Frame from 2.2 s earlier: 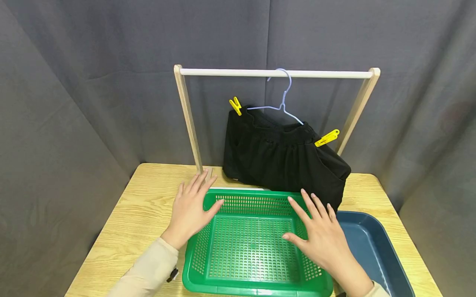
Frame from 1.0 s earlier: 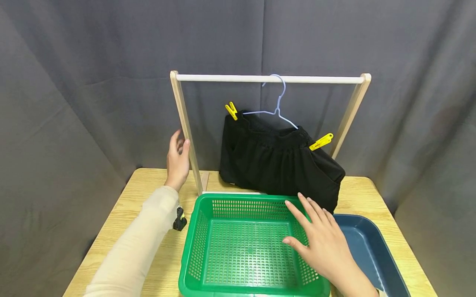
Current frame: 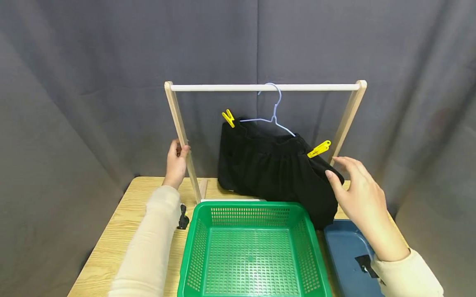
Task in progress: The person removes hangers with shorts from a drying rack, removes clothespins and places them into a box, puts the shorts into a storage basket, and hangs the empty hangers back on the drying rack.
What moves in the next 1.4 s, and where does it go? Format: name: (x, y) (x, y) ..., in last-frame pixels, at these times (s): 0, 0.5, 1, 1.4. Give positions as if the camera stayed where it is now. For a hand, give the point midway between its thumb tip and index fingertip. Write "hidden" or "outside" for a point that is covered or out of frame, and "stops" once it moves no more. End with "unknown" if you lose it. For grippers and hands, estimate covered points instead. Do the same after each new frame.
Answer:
black shorts: (277, 168) (276, 169) (277, 169) (284, 156)
light blue wire hanger: (274, 120) (274, 121) (274, 120) (282, 98)
yellow clothespin: (319, 149) (319, 150) (324, 143) (340, 123)
yellow clothespin: (228, 118) (228, 119) (226, 124) (227, 103)
right hand: (325, 165) (319, 162) (326, 155) (340, 139)

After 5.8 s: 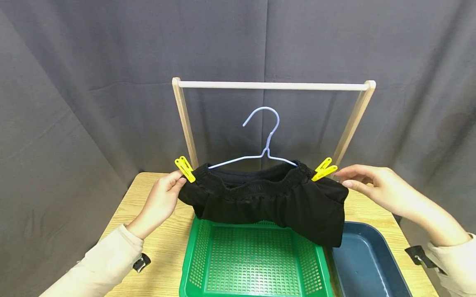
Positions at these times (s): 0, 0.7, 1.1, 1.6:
right hand: (335, 178) (322, 166) (324, 168) (329, 171)

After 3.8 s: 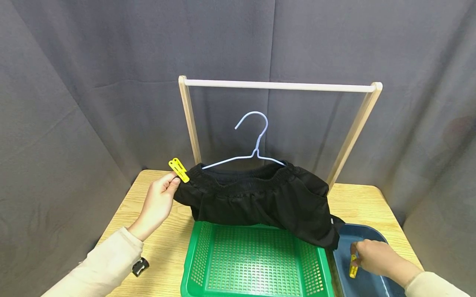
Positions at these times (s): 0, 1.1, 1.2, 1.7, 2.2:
yellow clothespin: (353, 266) (354, 278) stops
right hand: (345, 256) (346, 252) (348, 248) (336, 230) (305, 226)

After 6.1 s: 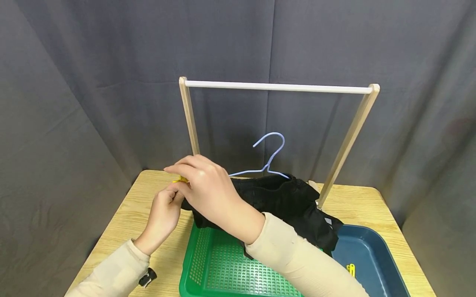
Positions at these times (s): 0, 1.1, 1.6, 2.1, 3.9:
black shorts: (271, 204) (260, 199) (259, 204) (258, 207) (260, 208)
yellow clothespin: (181, 179) (251, 226) (287, 228) (321, 237) hidden
right hand: (178, 174) (242, 225) (276, 226) (310, 235) unknown

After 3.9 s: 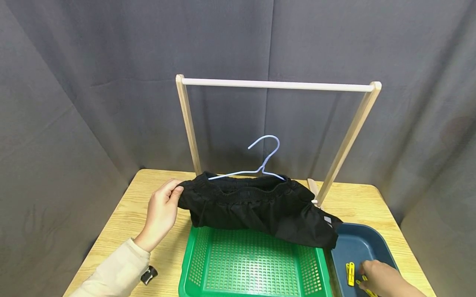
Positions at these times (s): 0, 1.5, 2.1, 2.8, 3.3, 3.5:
light blue wire hanger: (262, 170) (260, 169) (260, 168) (254, 162) (251, 161) (249, 161)
left hand: (190, 185) (188, 186) (188, 186) (187, 182) (199, 181) (203, 178)

